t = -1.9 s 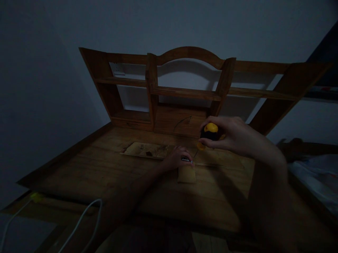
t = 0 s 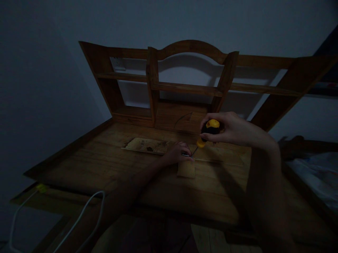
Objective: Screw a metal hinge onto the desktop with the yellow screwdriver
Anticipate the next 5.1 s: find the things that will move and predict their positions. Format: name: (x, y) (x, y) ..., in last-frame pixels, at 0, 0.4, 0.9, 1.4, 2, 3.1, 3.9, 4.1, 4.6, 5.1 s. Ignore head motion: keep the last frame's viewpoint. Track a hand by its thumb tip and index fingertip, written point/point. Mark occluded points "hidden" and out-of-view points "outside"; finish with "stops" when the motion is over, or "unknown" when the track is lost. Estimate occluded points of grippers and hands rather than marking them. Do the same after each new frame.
yellow and black screwdriver: (205, 137) (206, 139) (203, 135) (203, 135) (202, 135) (201, 135) (203, 135) (202, 135) (197, 134) (200, 134)
left hand: (194, 162)/(190, 157) (193, 162)/(190, 157) (194, 161)/(191, 157) (194, 162)/(191, 158) (192, 160)/(190, 155) (178, 167)/(176, 170) (181, 168)/(179, 168) (181, 167)/(178, 167) (181, 168)/(180, 168) (182, 169)/(184, 166)
right hand: (203, 137)/(202, 131) (209, 142)/(203, 136) (203, 131)/(199, 126) (200, 125)/(202, 125) (204, 127)/(198, 125) (205, 127)/(198, 123) (207, 132)/(199, 123) (203, 130)/(200, 122) (195, 128)/(193, 119) (197, 126)/(195, 121)

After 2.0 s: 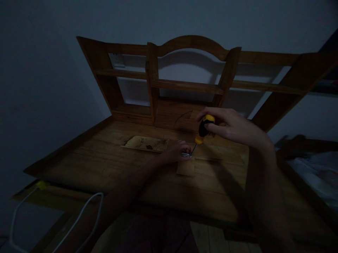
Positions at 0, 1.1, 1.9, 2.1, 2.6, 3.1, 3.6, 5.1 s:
left hand: (191, 158)/(189, 153) (177, 165)/(175, 168) (180, 166)/(178, 166) (180, 166)/(178, 166) (180, 166)/(179, 166) (181, 167)/(183, 165) (184, 168)/(187, 165) (184, 166)/(187, 163)
right hand: (204, 125)/(198, 123) (205, 125)/(198, 120) (207, 130)/(199, 121) (202, 128)/(200, 119) (195, 126)/(193, 117) (197, 123)/(195, 119) (198, 134)/(194, 121) (196, 126)/(190, 114)

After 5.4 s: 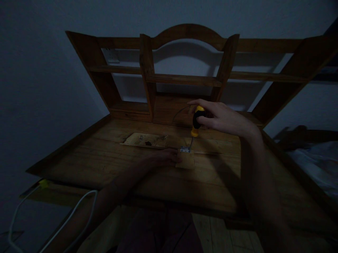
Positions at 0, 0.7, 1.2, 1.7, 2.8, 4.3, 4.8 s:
left hand: (183, 161)/(186, 157) (183, 161)/(185, 157) (183, 161)/(187, 158) (182, 160)/(186, 157) (184, 150)/(186, 153) (186, 156)/(187, 157) (185, 156)/(186, 157)
right hand: (197, 119)/(188, 106) (192, 118)/(196, 116) (193, 112)/(196, 114) (190, 117)/(194, 116) (191, 120)/(192, 115) (195, 121)/(187, 109) (199, 124)/(189, 111)

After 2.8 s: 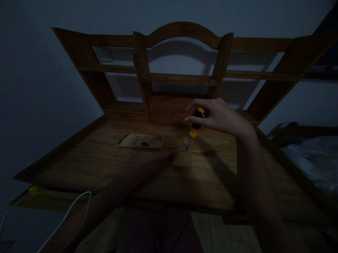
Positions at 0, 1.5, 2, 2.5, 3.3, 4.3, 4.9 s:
right hand: (187, 120)/(188, 115) (191, 121)/(183, 109) (195, 123)/(185, 111) (194, 120)/(190, 114) (193, 120)/(187, 115) (192, 114)/(188, 104) (196, 114)/(192, 107)

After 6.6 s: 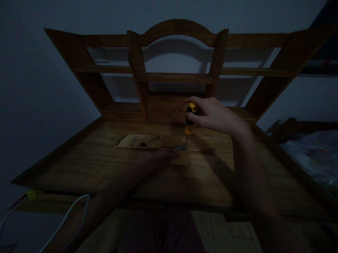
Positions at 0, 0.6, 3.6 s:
right hand: (188, 114)/(183, 105) (186, 115)/(184, 106) (191, 115)/(188, 111)

